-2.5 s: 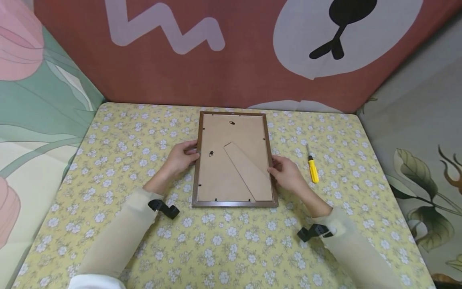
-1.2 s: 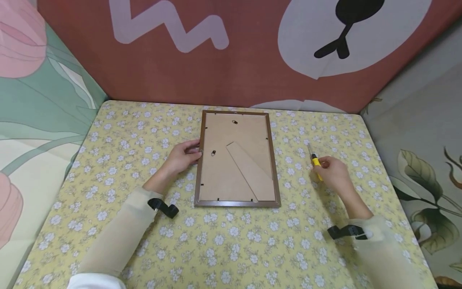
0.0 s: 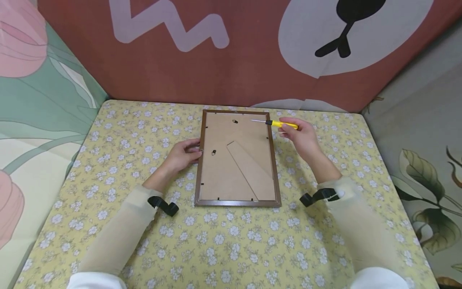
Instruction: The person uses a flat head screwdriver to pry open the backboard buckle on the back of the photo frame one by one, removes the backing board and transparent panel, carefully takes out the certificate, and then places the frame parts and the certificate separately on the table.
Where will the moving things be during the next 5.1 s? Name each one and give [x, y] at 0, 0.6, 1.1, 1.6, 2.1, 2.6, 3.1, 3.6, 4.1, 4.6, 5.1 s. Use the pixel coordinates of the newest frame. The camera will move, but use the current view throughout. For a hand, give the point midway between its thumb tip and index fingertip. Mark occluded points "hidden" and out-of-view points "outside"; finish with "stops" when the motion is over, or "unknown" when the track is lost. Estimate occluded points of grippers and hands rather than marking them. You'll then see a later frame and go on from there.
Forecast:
yellow-handled flat head screwdriver: [275, 124] [245, 121] [231, 124] [227, 125] [224, 122] [213, 118] [214, 118] [214, 118] [214, 118] [223, 125] [231, 131]
right hand: [283, 121] [253, 118] [238, 121] [234, 121] [229, 119] [213, 112] [204, 113] [202, 112] [214, 115] [227, 125] [235, 130]

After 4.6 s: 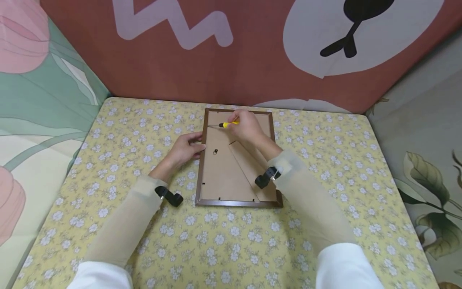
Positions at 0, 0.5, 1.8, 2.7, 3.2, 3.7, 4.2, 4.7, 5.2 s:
yellow-handled flat head screwdriver: [225, 124] [233, 130] [229, 180] [224, 179] [209, 179] [211, 177] [213, 175] [215, 173] [237, 166]
left hand: [206, 139] [204, 142] [200, 175] stops
right hand: [230, 124] [238, 130] [235, 182] [227, 181] [213, 178] [191, 184] [201, 176] [214, 173] [242, 166]

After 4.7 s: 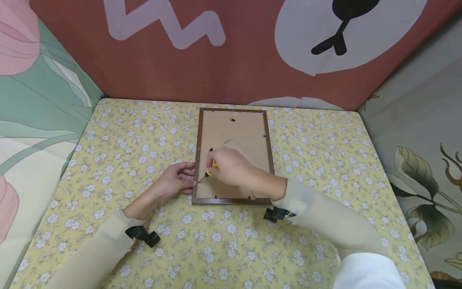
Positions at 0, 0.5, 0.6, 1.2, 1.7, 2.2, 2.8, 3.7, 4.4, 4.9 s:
yellow-handled flat head screwdriver: [210, 171] [232, 164] [241, 162] [300, 151] [320, 158] [320, 163] stops
left hand: [197, 174] [197, 173] [197, 174] [197, 174] [197, 174] [197, 175] [199, 190] [193, 186] [187, 180] [178, 169]
right hand: [210, 171] [237, 163] [246, 163] [303, 151] [326, 159] [323, 164] [286, 131] [268, 119] [282, 130] [284, 146]

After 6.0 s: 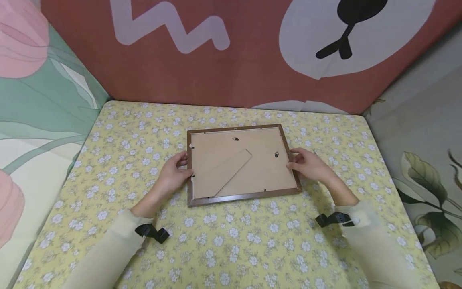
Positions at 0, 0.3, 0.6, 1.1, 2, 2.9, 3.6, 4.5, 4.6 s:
yellow-handled flat head screwdriver: [325, 169] [325, 169] [325, 169] [325, 169] [325, 168] [324, 161] [293, 143] [239, 134] [234, 134]
right hand: [290, 158] [292, 160] [293, 164] [293, 165] [330, 169] [329, 163] [297, 143] [243, 134] [238, 135]

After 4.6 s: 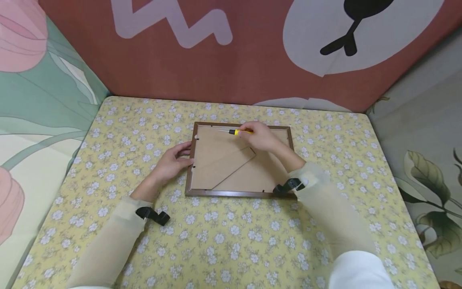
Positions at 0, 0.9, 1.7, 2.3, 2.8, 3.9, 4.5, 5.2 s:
yellow-handled flat head screwdriver: [236, 132] [219, 139] [208, 133] [207, 133] [205, 133] [220, 164] [215, 166] [216, 165]
right hand: [240, 133] [222, 140] [213, 133] [190, 128] [209, 131] [223, 165] stops

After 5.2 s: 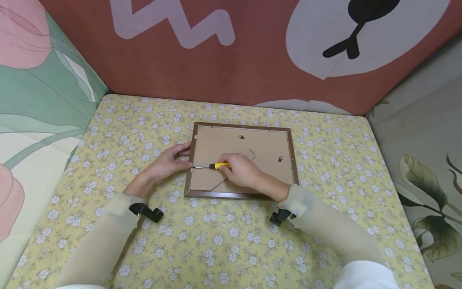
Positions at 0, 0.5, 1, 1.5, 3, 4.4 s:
yellow-handled flat head screwdriver: [216, 166] [209, 162] hidden hidden [304, 149] [332, 166]
right hand: [220, 168] [214, 164] [191, 161] [180, 163] [307, 154] [333, 161]

